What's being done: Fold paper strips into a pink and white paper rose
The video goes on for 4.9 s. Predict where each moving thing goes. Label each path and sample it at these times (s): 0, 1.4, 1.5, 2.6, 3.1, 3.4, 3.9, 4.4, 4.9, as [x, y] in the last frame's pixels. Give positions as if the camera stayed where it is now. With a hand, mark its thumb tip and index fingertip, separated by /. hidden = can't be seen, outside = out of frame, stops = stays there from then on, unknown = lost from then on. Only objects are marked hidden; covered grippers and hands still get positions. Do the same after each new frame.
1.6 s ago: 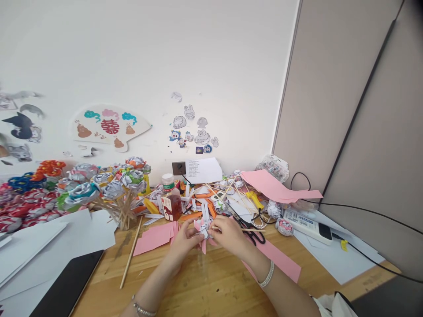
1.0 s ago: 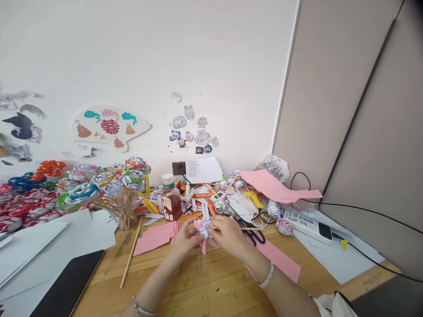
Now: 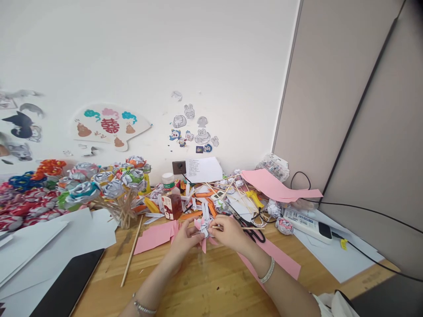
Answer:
left hand: [208, 233]/[201, 220] [203, 230]/[200, 214] [203, 231]/[201, 214] [200, 234]/[207, 216] stops
right hand: [211, 230]/[209, 233] [213, 221]/[211, 223] [212, 222]/[211, 224] [209, 232]/[206, 230] [209, 228]/[206, 234] [208, 229]/[205, 233] [209, 228]/[205, 231] [209, 228]/[208, 232] [207, 233]/[208, 232]

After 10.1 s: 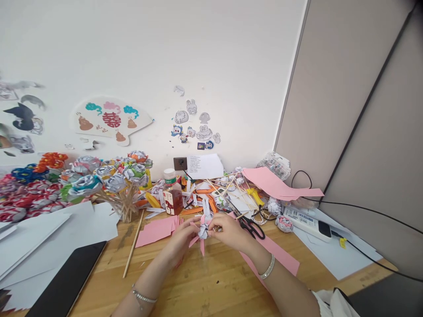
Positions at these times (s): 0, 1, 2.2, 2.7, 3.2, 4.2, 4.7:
thin wooden stick: [238, 217] hidden [244, 225] [242, 228] [245, 226] stops
right hand: [208, 233]/[207, 235] [209, 232]/[210, 223] [210, 223]/[212, 227] [212, 222]/[203, 216] [208, 225]/[206, 225] [212, 223]/[208, 227] [210, 227]/[210, 229]

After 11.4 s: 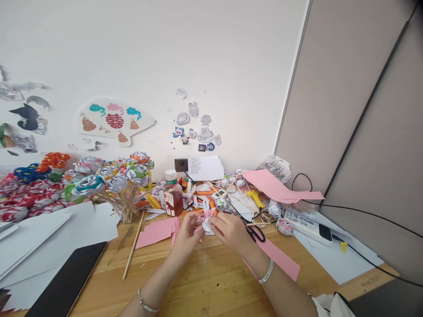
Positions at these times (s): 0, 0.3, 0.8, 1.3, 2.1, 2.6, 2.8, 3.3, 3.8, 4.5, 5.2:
left hand: [207, 228]/[200, 218] [207, 227]/[199, 219] [207, 224]/[198, 225] [204, 222]/[200, 214] stops

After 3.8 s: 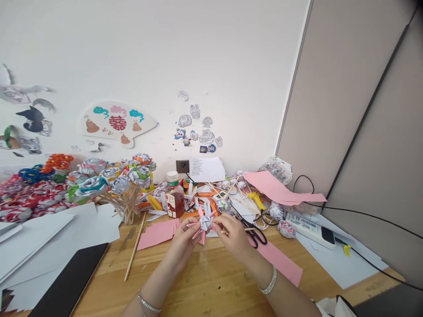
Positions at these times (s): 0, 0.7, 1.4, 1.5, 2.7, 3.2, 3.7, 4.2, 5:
right hand: [214, 224]/[210, 225] [211, 226]/[211, 229] [212, 226]/[210, 230] [212, 226]/[210, 230] [212, 228]/[211, 231] [212, 227]/[210, 231] [212, 227]/[210, 229] [211, 226]/[209, 227] [216, 227]/[215, 236]

